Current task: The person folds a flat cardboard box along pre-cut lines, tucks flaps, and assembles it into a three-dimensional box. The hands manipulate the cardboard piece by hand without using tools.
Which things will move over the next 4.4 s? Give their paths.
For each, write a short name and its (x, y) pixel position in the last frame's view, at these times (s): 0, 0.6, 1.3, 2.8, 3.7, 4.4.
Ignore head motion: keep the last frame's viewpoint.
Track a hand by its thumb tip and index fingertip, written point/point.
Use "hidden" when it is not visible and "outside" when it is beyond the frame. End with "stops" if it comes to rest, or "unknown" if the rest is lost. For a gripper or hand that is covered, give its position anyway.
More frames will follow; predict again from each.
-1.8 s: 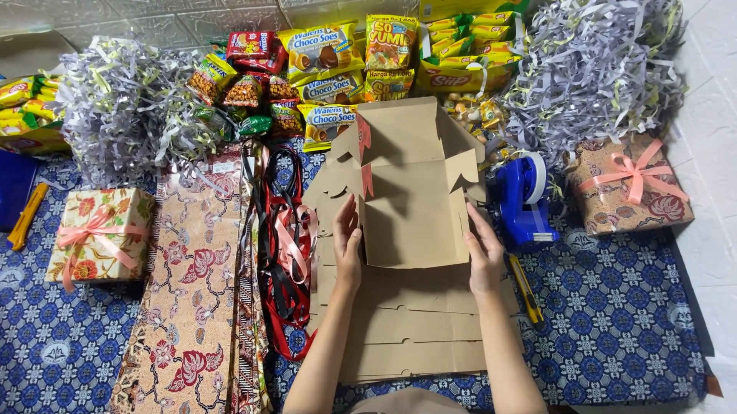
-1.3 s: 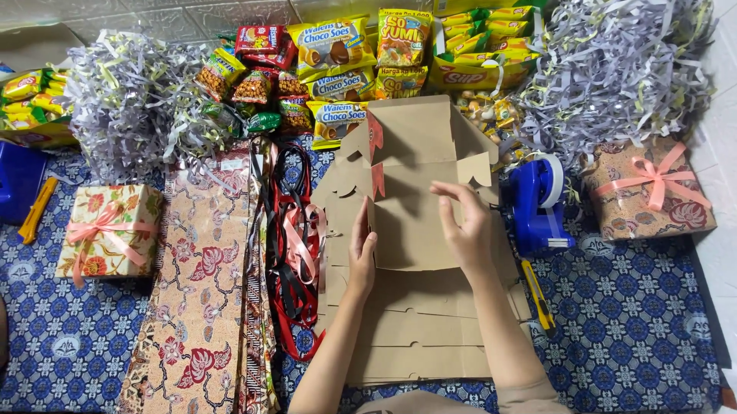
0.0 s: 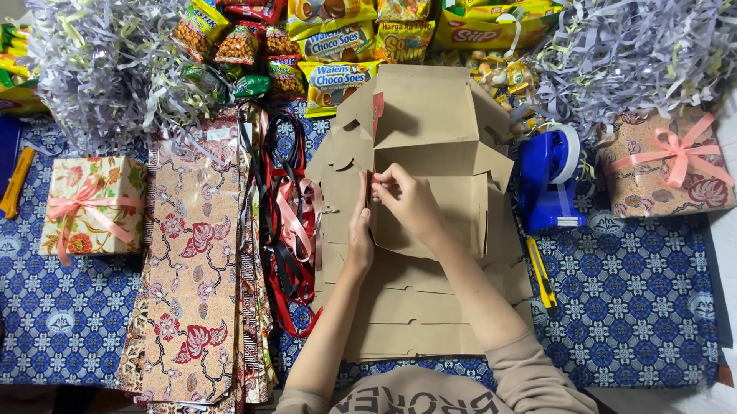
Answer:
right hand: (376, 184)/(379, 182) (376, 187)/(378, 184) (376, 197)/(378, 197) (396, 209)/(369, 200) (506, 182)/(509, 165) (479, 200)/(495, 180)

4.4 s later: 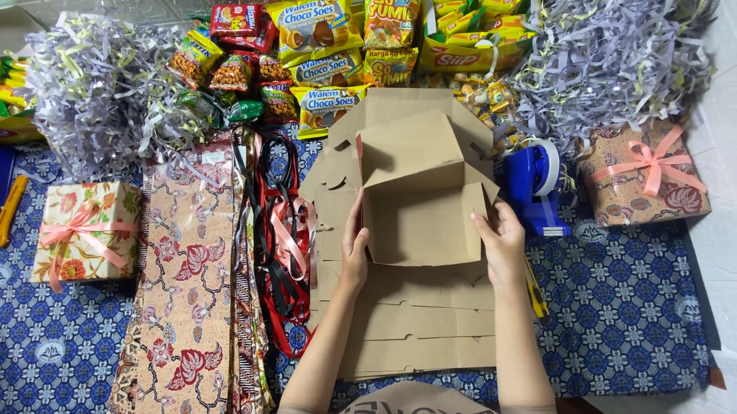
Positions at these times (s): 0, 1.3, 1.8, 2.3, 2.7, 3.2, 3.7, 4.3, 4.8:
right hand: (469, 214)/(484, 194) (471, 206)/(449, 190) (469, 210)/(443, 189) (484, 213)/(455, 193) (450, 209)/(475, 180) (491, 203)/(485, 172) (491, 204)/(479, 171) (477, 208)/(474, 176) (489, 217)/(477, 181)

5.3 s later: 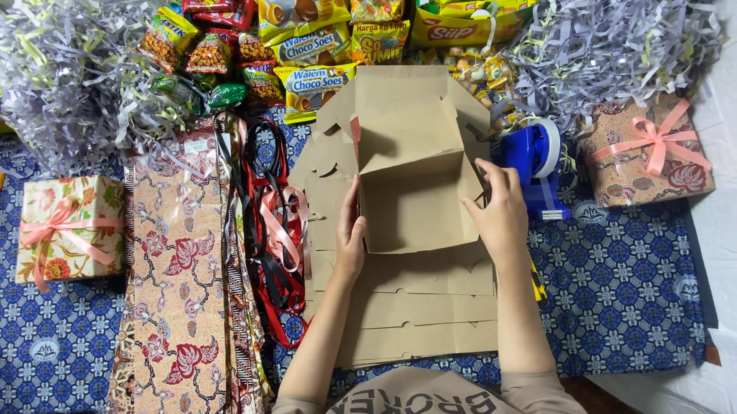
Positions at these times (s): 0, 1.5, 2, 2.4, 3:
left hand: (362, 214)/(355, 179) (363, 214)/(355, 179) (363, 215)/(355, 179) (368, 215)/(352, 179) (409, 200)/(406, 159)
right hand: (468, 200)/(479, 161) (473, 188)/(469, 169) (476, 184)/(481, 156) (477, 189)/(487, 160) (424, 190)/(416, 161)

